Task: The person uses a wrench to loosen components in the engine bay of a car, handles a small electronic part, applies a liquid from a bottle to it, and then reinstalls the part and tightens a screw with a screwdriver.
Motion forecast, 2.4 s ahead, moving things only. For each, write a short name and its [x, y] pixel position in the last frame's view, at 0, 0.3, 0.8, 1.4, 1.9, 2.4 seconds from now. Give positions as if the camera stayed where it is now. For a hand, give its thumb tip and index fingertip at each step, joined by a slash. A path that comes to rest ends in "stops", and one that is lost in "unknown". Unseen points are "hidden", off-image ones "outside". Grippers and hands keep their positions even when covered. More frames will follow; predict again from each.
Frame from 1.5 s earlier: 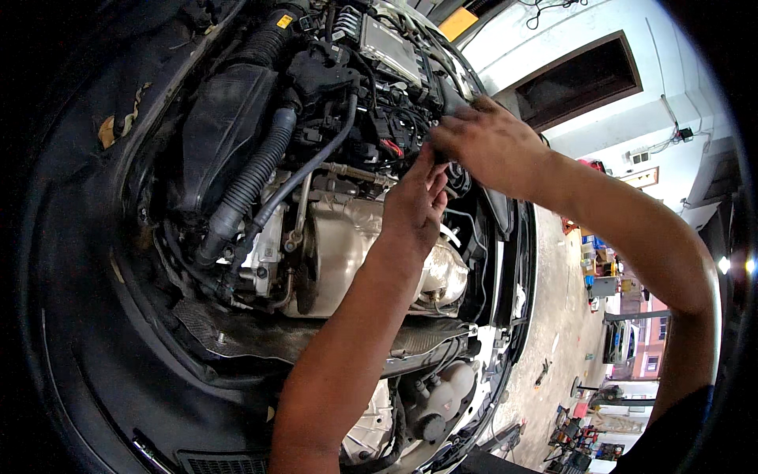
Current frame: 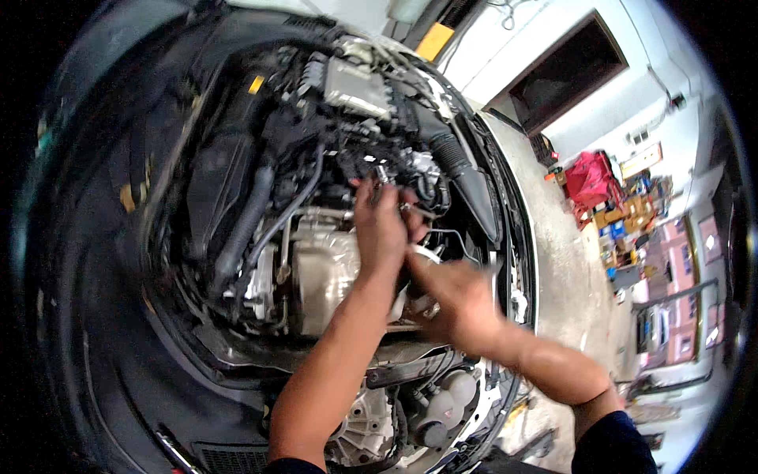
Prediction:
chrome ratchet wrench with extension: [388, 193] [201, 408] [190, 416] [205, 409] [204, 420] [206, 418]
left hand: [388, 182]/[395, 180] [181, 350]/[169, 311] [194, 405]/[177, 385] [205, 405]/[184, 383] [193, 385]/[173, 374] [190, 389]/[173, 375]
right hand: [422, 307]/[413, 253] [327, 438]/[290, 408] [361, 208]/[359, 187] [358, 202]/[362, 185] [356, 198]/[353, 184] [351, 199]/[352, 181]

